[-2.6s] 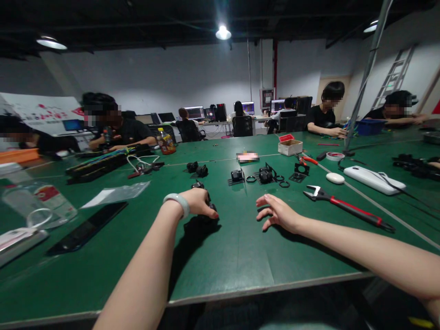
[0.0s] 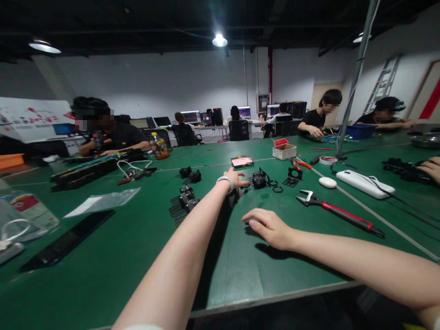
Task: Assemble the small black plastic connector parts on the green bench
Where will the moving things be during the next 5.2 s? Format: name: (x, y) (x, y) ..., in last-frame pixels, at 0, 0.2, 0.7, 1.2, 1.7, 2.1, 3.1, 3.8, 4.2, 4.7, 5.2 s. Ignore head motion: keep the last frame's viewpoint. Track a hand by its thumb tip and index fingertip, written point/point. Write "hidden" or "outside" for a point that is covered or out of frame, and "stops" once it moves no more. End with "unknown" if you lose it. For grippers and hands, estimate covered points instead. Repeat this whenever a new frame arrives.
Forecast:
black plastic connector with square flange: (239, 182) (240, 182) (243, 200) (249, 218) (246, 225) (242, 223) (243, 228) (238, 227) stops
black plastic ring nut: (245, 184) (247, 183) (249, 202) hidden hidden hidden hidden hidden hidden hidden hidden
left hand: (250, 184)/(243, 175) (249, 187)/(243, 183) (249, 210)/(246, 207) (249, 225)/(251, 213) (257, 243)/(254, 209) (255, 238)/(249, 208) (248, 244)/(250, 216) (239, 235)/(246, 211) (239, 234)/(246, 210) (240, 232)/(243, 212) (243, 232)/(245, 211)
right hand: (252, 224)/(243, 223) (252, 223)/(243, 224) (252, 225)/(246, 220) (253, 227)/(249, 215) (257, 233)/(253, 226) (254, 235)/(250, 227) (252, 237)/(246, 217) (252, 237)/(246, 214) (253, 237)/(246, 214) (253, 238)/(246, 215) (254, 234)/(247, 219)

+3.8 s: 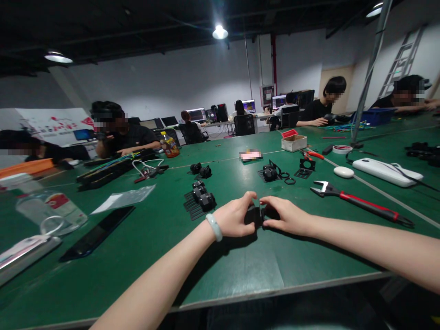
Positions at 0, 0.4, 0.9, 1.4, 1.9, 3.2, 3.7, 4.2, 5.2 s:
left hand: (254, 224)/(259, 200) (254, 223)/(259, 200) (255, 221)/(256, 202) (258, 221)/(258, 200) (269, 226)/(262, 198) (264, 225)/(262, 200) (266, 226)/(263, 199) (268, 228)/(264, 199) (268, 229)/(264, 202)
right hand: (267, 226)/(259, 204) (268, 227)/(259, 204) (268, 227)/(260, 204) (269, 223)/(261, 209) (268, 221)/(260, 209) (276, 219)/(264, 198) (274, 223)/(263, 198) (272, 224)/(269, 204) (269, 225)/(263, 207)

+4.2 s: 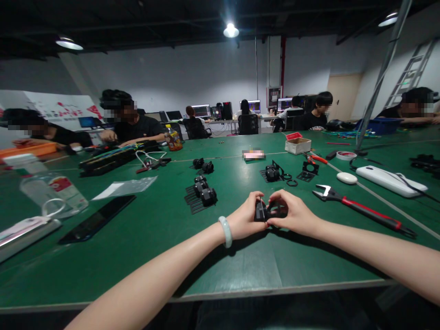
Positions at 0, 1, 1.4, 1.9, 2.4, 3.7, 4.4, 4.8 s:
right hand: (273, 222)/(271, 202) (270, 223)/(265, 206) (270, 222)/(265, 204) (270, 221)/(264, 204) (270, 221)/(264, 203) (267, 210)/(263, 203) (270, 209)/(266, 205) (273, 221)/(266, 206)

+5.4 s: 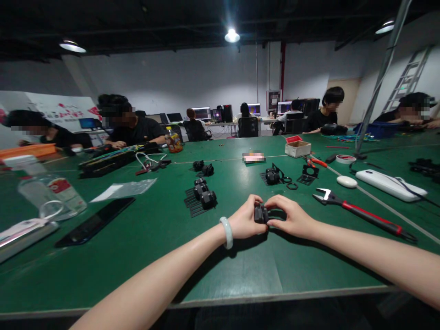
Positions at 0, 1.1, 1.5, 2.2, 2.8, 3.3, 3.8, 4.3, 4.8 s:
right hand: (272, 223)/(266, 211) (269, 223)/(265, 207) (268, 214)/(265, 212) (276, 227)/(271, 207) (274, 226)/(269, 207) (274, 222)/(269, 207) (273, 217)/(269, 209) (275, 223)/(271, 207) (274, 222)/(270, 204)

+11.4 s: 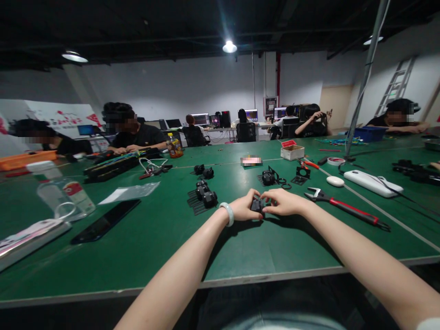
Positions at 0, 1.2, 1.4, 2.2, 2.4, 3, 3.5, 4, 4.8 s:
left hand: (261, 218)/(260, 198) (261, 218)/(261, 197) (261, 219)/(261, 198) (261, 218)/(261, 197) (261, 218)/(261, 198) (260, 217)/(261, 195) (258, 209)/(259, 199) (256, 210)/(259, 197) (263, 214)/(263, 198)

